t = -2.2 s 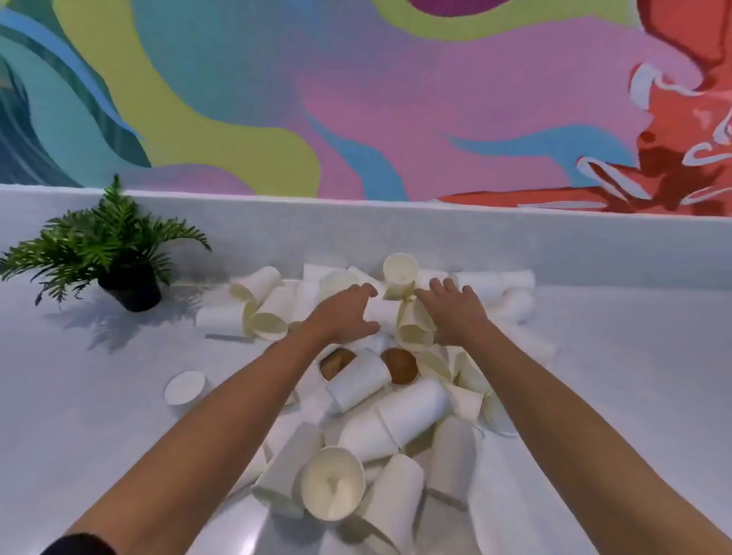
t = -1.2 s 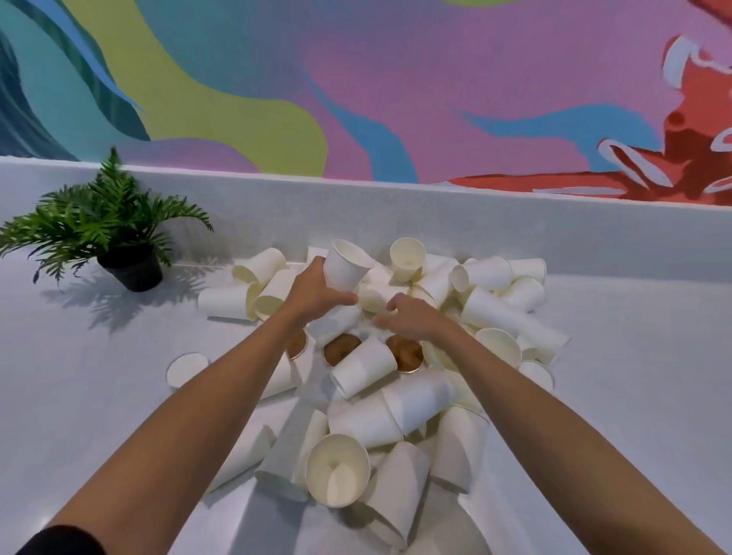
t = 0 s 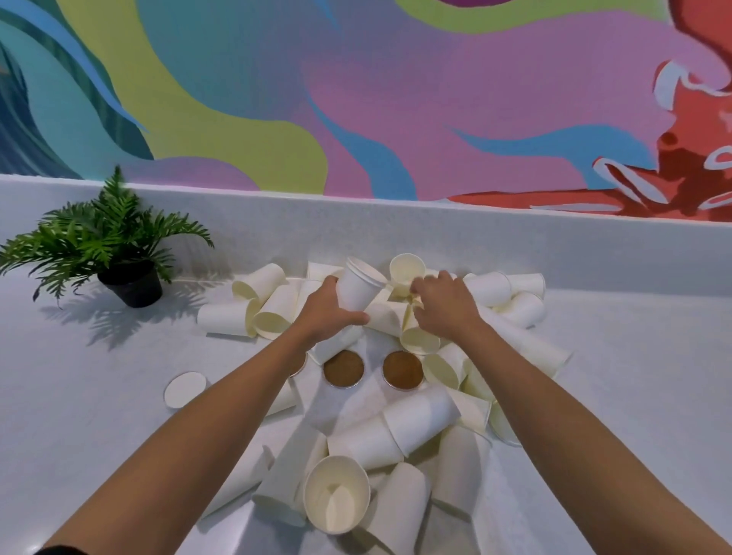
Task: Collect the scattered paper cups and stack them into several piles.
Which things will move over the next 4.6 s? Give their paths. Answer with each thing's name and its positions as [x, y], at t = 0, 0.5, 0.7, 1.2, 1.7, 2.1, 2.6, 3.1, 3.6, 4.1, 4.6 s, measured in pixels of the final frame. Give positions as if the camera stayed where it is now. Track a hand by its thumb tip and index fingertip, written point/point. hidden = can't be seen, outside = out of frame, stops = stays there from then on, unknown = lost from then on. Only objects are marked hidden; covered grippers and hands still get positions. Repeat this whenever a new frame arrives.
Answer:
white paper cup: [357, 288] [352, 293] [359, 295] [362, 292] [333, 293] [337, 296] [377, 304] [400, 339] [405, 351] [399, 349] [407, 351]
white paper cup: [420, 332] [419, 302] [405, 256] [373, 277] hidden hidden hidden hidden hidden hidden hidden
white paper cup: [387, 317] [387, 317] [387, 317] [387, 317] [375, 323] [401, 260] [400, 302] hidden hidden hidden hidden
left hand: [372, 317]/[347, 284] [361, 323]/[342, 289] [366, 326]/[350, 288] [368, 327]/[356, 284] [341, 326]/[326, 289] [342, 330]/[326, 292] [378, 331]/[376, 281] [408, 341]/[405, 299] [418, 349]/[418, 313] [410, 352]/[409, 313] [418, 349]/[419, 312]
right hand: [418, 299]/[414, 285] [431, 283]/[426, 272] [436, 233]/[431, 239] [395, 254]/[390, 272] [388, 321]/[396, 323] [431, 249]/[425, 242] [392, 317]/[402, 273] [387, 368]/[392, 322] [393, 366]/[403, 322] [387, 374]/[395, 334] [396, 371]/[404, 335]

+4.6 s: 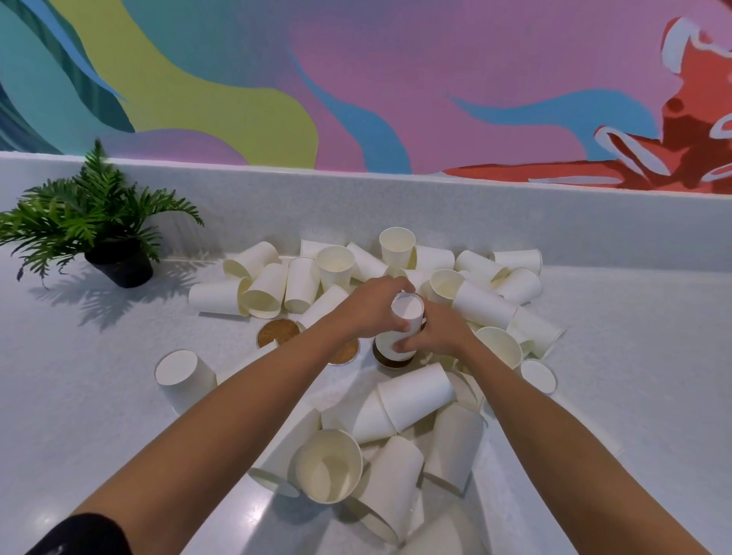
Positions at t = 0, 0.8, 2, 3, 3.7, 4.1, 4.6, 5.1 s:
white paper cup: hidden hidden [366, 283] [375, 276] [385, 273] [365, 258] [357, 263] [356, 270]
white paper cup: [444, 287] [444, 287] [400, 238] [385, 258] hidden hidden hidden hidden
white paper cup: [484, 306] [484, 306] hidden [437, 292] [418, 213] [370, 232] hidden hidden
white paper cup: hidden hidden hidden [413, 283] [413, 283] [413, 283] [393, 286] [408, 220]
left hand: [411, 325]/[413, 288] [380, 332]/[389, 284] [371, 309]/[347, 272] [380, 302]/[359, 269] [389, 304]/[372, 269] [377, 286]/[351, 256] [368, 286]/[342, 257] [365, 296]/[341, 267]
right hand: [390, 347]/[398, 312] [426, 348]/[413, 308] [431, 223]/[426, 223] [442, 308]/[451, 274] [394, 220]/[438, 177] [398, 223]/[388, 220] [402, 287]/[384, 278] [426, 226]/[425, 222]

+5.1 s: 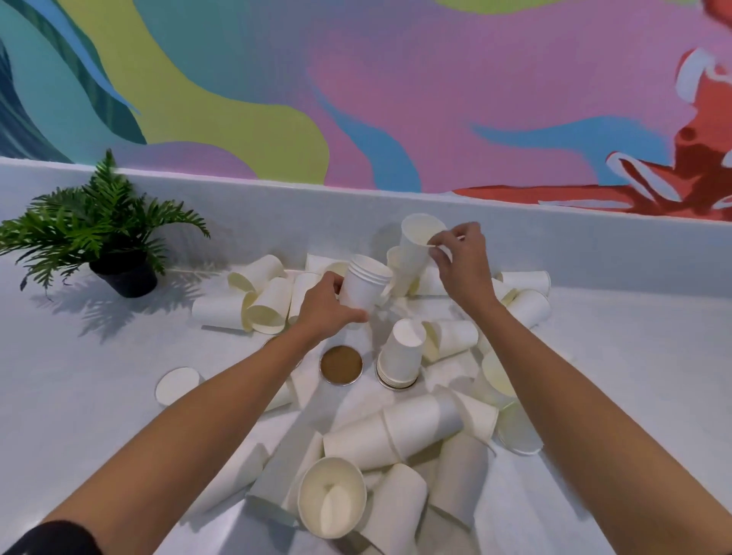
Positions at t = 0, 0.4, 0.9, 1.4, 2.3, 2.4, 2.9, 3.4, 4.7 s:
white paper cup: [363, 287] [368, 284] [393, 274] [420, 295] [405, 348] stops
white paper cup: [419, 241] [393, 243] [424, 282] hidden hidden hidden hidden hidden hidden
white paper cup: [338, 280] [338, 280] [338, 280] [338, 280] [338, 280] [338, 280] [342, 285] [346, 281] [370, 272]
white paper cup: [439, 285] [439, 285] [439, 285] [439, 285] [439, 285] [439, 285] [439, 285] [430, 296] [372, 256]
left hand: [372, 316]/[348, 285] [379, 313]/[353, 281] [393, 294]/[380, 259] [443, 303]/[428, 257] [407, 323]/[406, 319] [397, 313]/[396, 306] [339, 304]/[329, 270] [363, 302]/[332, 257] [389, 277]/[360, 236]
right hand: [435, 246]/[434, 243] [418, 237]/[412, 246] [407, 307]/[421, 239] [404, 333]/[411, 294] [423, 357]/[422, 314] [450, 336]/[440, 298] [441, 342]/[419, 304] [432, 319]/[429, 271] [432, 293]/[421, 270]

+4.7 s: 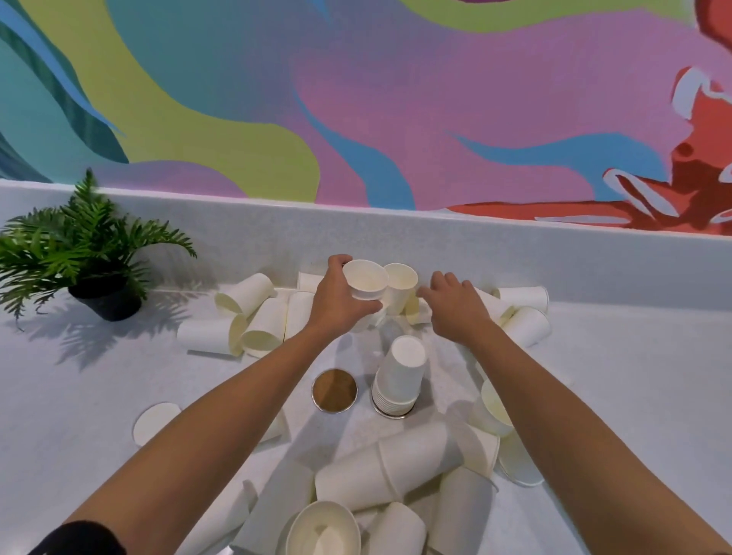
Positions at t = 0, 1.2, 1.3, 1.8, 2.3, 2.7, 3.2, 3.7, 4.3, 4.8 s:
white paper cup: [364, 294] [360, 302] [362, 300] [365, 297] [346, 294] [348, 298] [352, 305] [348, 298] [334, 295] [336, 296]
white paper cup: [421, 310] [393, 240] [386, 244] [366, 265] [347, 275] [350, 286] [355, 287] hidden hidden hidden
white paper cup: [398, 286] [398, 286] [398, 286] [398, 286] [398, 286] [394, 287] [390, 239] [352, 274] [336, 278] [340, 281]
left hand: [383, 299]/[353, 256] [380, 308]/[348, 265] [381, 304]/[348, 258] [390, 293]/[352, 249] [365, 298]/[333, 258] [365, 312]/[338, 271] [370, 316]/[345, 277] [372, 304]/[339, 259] [352, 305]/[320, 264] [353, 308]/[325, 269]
right hand: [428, 313]/[417, 289] [417, 225]/[426, 226] [409, 227]/[418, 229] [384, 262]/[387, 266] [420, 280]/[415, 270] [404, 299]/[395, 292] [414, 226]/[409, 232] [374, 280]/[362, 273] [351, 316]/[361, 277] [369, 317]/[371, 273]

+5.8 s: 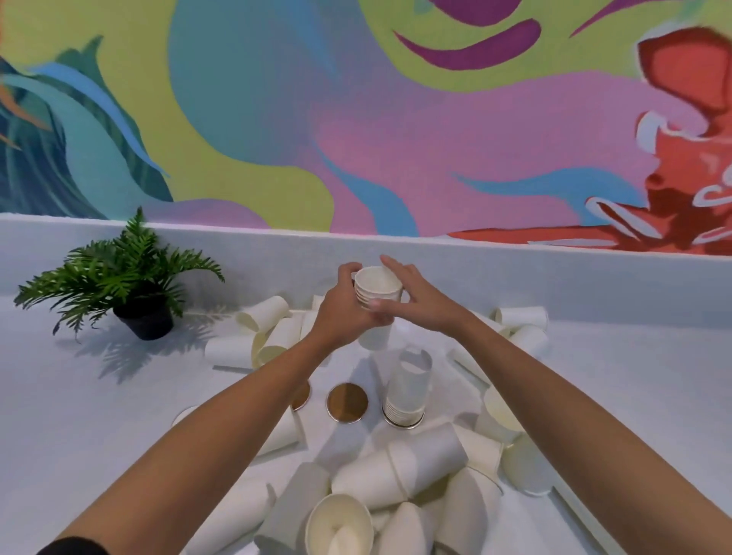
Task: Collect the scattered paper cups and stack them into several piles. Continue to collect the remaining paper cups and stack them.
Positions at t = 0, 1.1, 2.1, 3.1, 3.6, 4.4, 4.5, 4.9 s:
white paper cup: [375, 303] [444, 356] [418, 421] [404, 460] stops
white paper cup: [368, 479] [368, 479] [368, 479] [384, 474] [371, 431] [346, 364] [347, 367] [356, 385]
white paper cup: [427, 457] [427, 457] [427, 457] [415, 456] [415, 419] [400, 348] [400, 332] [384, 347]
left hand: [396, 315]/[363, 265] [404, 336]/[404, 342] [395, 369]/[387, 372] [381, 503]/[372, 449] [364, 461]/[367, 415] [357, 374]/[349, 338] [360, 374]/[352, 339] [377, 400]/[369, 348]
right hand: [369, 300]/[380, 256] [412, 304]/[427, 281] [407, 388]/[411, 325] [431, 481]/[416, 426] [431, 436]/[422, 391] [405, 360]/[411, 324] [404, 344]/[412, 310] [389, 356]/[396, 316]

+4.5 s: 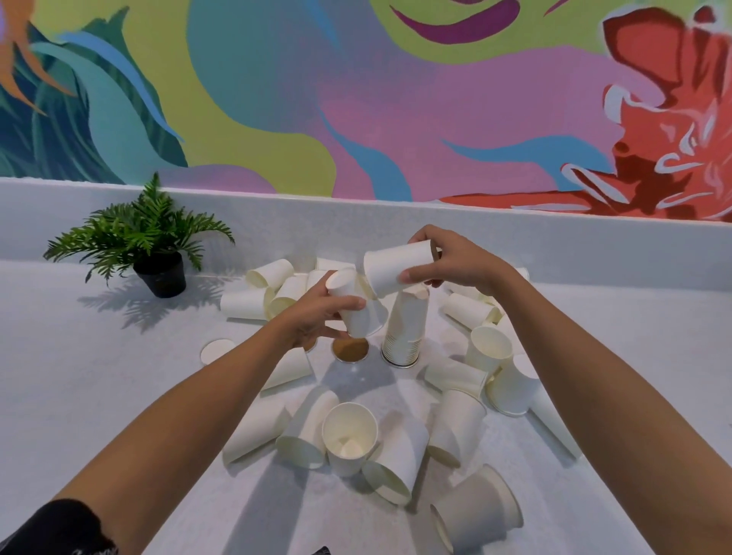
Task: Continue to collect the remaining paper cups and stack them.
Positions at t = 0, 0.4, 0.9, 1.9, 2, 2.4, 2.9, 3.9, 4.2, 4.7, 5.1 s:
white paper cup: [353, 302] [361, 318] [357, 331] hidden hidden hidden hidden hidden hidden hidden hidden
white paper cup: [399, 267] [386, 279] [364, 301] [316, 319] [317, 311] [313, 297] [335, 315] [300, 332] [297, 330] [317, 339] [306, 343]
white paper cup: [350, 436] [350, 436] [350, 436] [360, 381] [364, 362] [365, 340] [363, 331] [325, 339] hidden hidden hidden
white paper cup: [396, 460] [396, 460] [396, 460] [396, 460] [396, 460] [396, 460] [396, 460] [351, 380] [353, 351] [344, 366] [325, 372]
left hand: [364, 307]/[357, 280] [380, 327]/[371, 289] [375, 338]/[369, 302] [339, 333]/[319, 308] [342, 319]/[323, 300] [334, 285]/[317, 301] [362, 300]/[324, 302] [320, 310]/[281, 321] [321, 306]/[296, 323] [345, 317]/[315, 329] [337, 334]/[326, 343]
right hand: [403, 275]/[409, 250] [390, 286]/[396, 255] [361, 315]/[362, 278] [375, 362]/[378, 359] [388, 351]/[387, 350] [396, 347]/[386, 337] [376, 331]/[380, 319] [360, 368]/[366, 338] [389, 322]/[374, 323] [375, 331]/[371, 343] [354, 337]/[358, 360]

